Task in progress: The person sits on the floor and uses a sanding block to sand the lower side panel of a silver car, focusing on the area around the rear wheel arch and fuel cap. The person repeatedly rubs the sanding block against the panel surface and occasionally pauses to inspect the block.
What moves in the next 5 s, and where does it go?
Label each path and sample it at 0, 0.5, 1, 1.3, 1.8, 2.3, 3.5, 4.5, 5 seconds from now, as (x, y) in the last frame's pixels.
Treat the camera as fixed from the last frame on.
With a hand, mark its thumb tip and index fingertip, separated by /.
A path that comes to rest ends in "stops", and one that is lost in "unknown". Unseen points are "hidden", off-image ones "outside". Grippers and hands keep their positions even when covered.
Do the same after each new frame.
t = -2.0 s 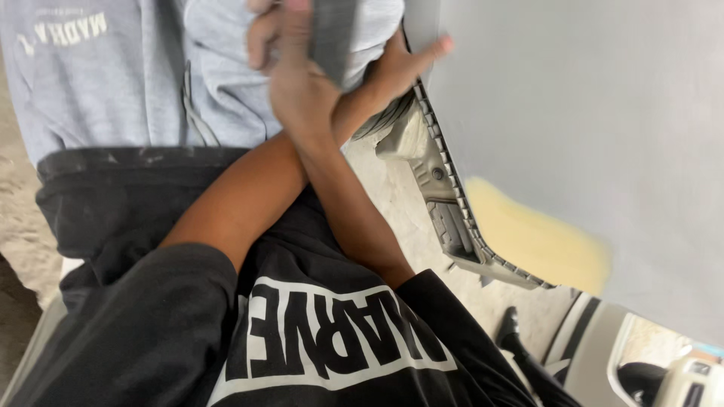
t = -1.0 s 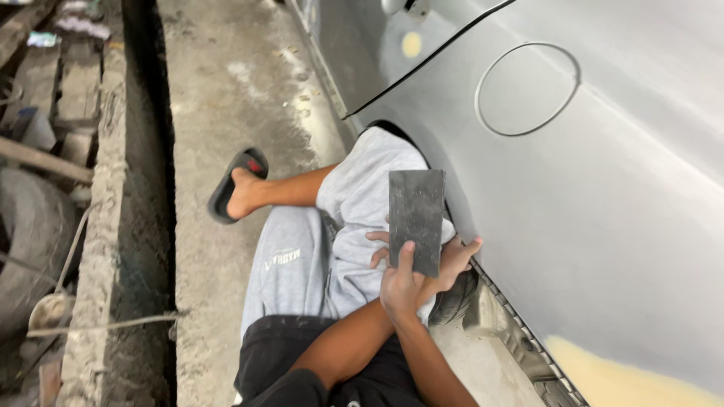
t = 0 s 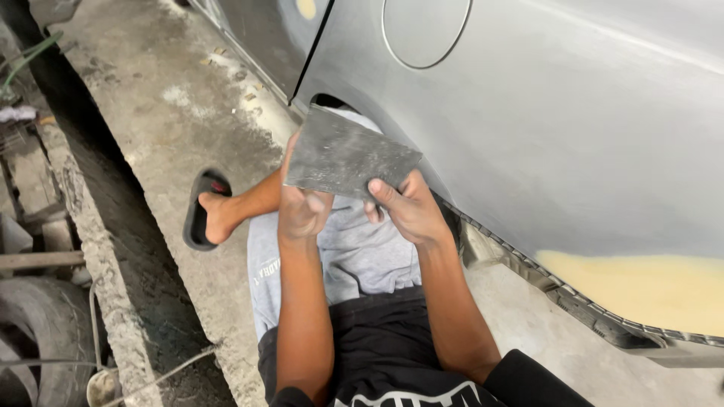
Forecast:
dark gray sandpaper-wrapped sanding block: (348, 156) (327, 170) (357, 163) (320, 154) (293, 154) (316, 178) (304, 173) (291, 157) (407, 157)
left hand: (315, 206)/(315, 123) (322, 226)/(309, 125) (388, 218)/(340, 131) (353, 185)/(267, 120) (324, 168)/(241, 129) (289, 229)/(312, 121) (248, 180)/(263, 107) (269, 153)/(219, 128) (412, 221)/(398, 154)
right hand: (373, 182)/(365, 187) (368, 198)/(372, 138) (368, 213)/(388, 136) (385, 205)/(398, 152) (358, 257)/(351, 230) (346, 243)/(338, 211) (339, 242)/(334, 203) (359, 202)/(376, 148) (443, 180)/(445, 159)

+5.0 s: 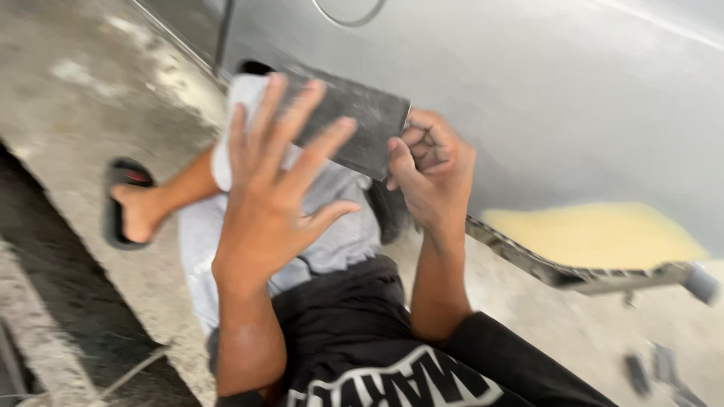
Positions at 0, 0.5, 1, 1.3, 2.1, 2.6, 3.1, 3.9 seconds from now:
dark gray sandpaper-wrapped sanding block: (339, 122) (421, 178) outside (596, 244) (541, 241) (613, 245) (605, 248) (470, 227)
left hand: (352, 192)/(324, 118) (412, 172)/(407, 137) (525, 240)/(578, 223) (547, 255)/(601, 227) (513, 241)/(549, 215) (525, 239)/(565, 224) (517, 241)/(552, 227) (443, 226)/(475, 211)
right hand: (381, 145)/(381, 123) (433, 202)/(458, 161) (710, 229)/outside (630, 245)/(646, 218) (590, 239)/(600, 213) (619, 248)/(632, 221) (615, 246)/(626, 217) (496, 236)/(511, 207)

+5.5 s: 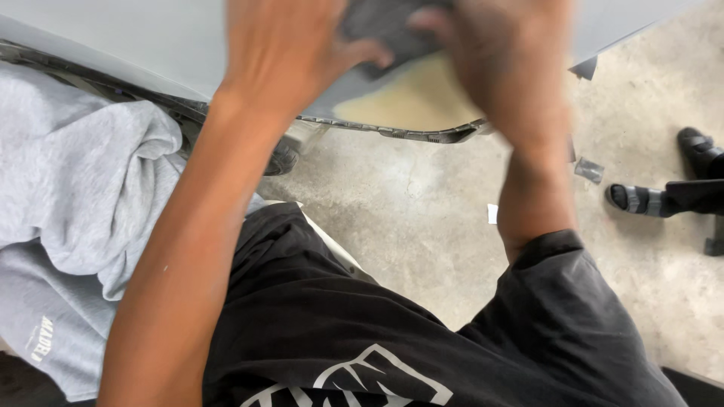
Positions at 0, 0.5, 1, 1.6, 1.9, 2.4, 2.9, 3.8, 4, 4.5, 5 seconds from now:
dark gray sandpaper-wrapped sanding block: (396, 28) (370, 41) outside (258, 138) (285, 138) (277, 94) (209, 55) (220, 50) (225, 53) (222, 50) (193, 44)
right hand: (443, 35)/(471, 29) (423, 22)/(445, 35) outside (309, 148)/(300, 143) (301, 155)/(301, 131) (389, 94)/(416, 29) (390, 131)/(427, 55) (364, 184)/(348, 142) (443, 102)/(505, 51) (350, 67)/(393, 1) (269, 110)/(260, 67)

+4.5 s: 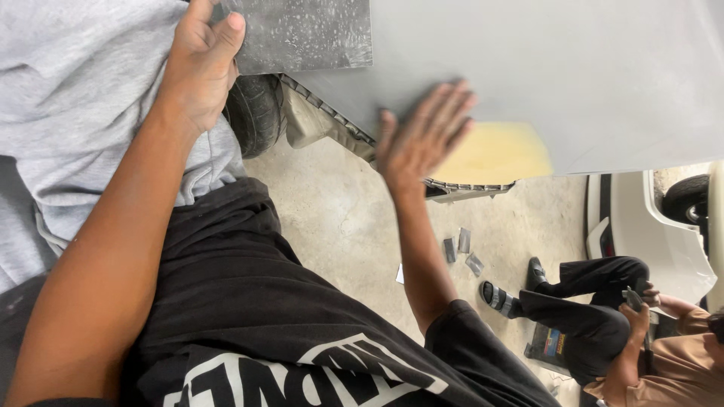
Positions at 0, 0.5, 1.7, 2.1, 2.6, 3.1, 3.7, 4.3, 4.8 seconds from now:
dark gray sandpaper-wrapped sanding block: (300, 29) (290, 11) (265, 22) (258, 32) (250, 38) (242, 6) outside outside outside
left hand: (239, 20)/outside (211, 1)/outside (202, 4)/outside (202, 10)/outside (202, 9)/outside (186, 11)/outside (192, 2)/outside outside outside
right hand: (391, 103)/(452, 79) (285, 97)/(297, 58) (428, 203)/(442, 184) (426, 203)/(461, 183) (373, 185)/(404, 153) (472, 123)/(543, 110) (377, 131)/(433, 118) (258, 20)/outside outside

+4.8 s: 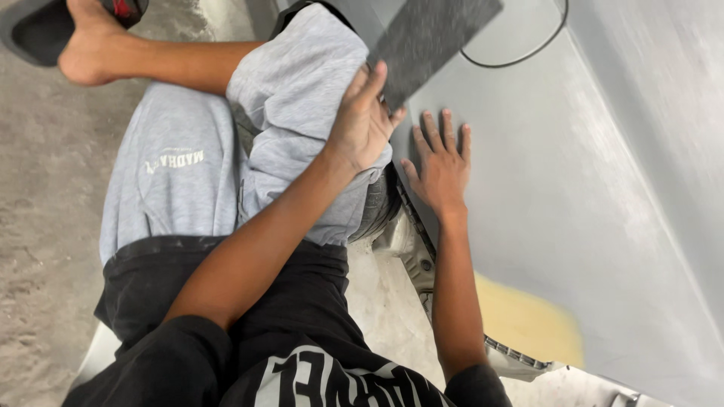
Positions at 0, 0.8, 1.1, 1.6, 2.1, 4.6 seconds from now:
dark gray sandpaper-wrapped sanding block: (432, 40) (446, 112) (461, 111) (695, 99) (652, 94) hidden
left hand: (379, 65)/(390, 57) (423, 104)/(415, 100) (417, 135)/(413, 124) outside outside (392, 121)/(400, 101)
right hand: (406, 159)/(419, 124) (434, 153)/(443, 94) (472, 146)/(501, 76) (623, 126)/(723, 79) (616, 137)/(701, 92) unknown

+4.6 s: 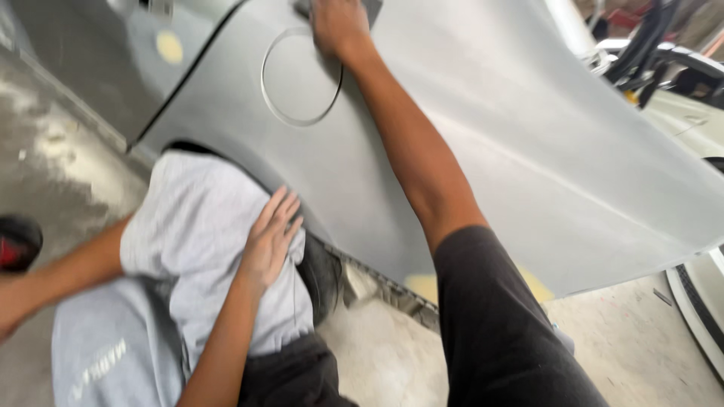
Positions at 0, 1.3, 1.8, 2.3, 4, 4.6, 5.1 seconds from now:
dark gray sandpaper-wrapped sanding block: hidden (467, 65) (520, 109) hidden (471, 76) (474, 103) (476, 123)
left hand: (281, 212)/(284, 189) (244, 209)/(249, 187) (249, 210)/(262, 187) (183, 213)/(217, 186) (152, 178)/(185, 161) (321, 31)/(315, 9) (504, 164)/(483, 103)

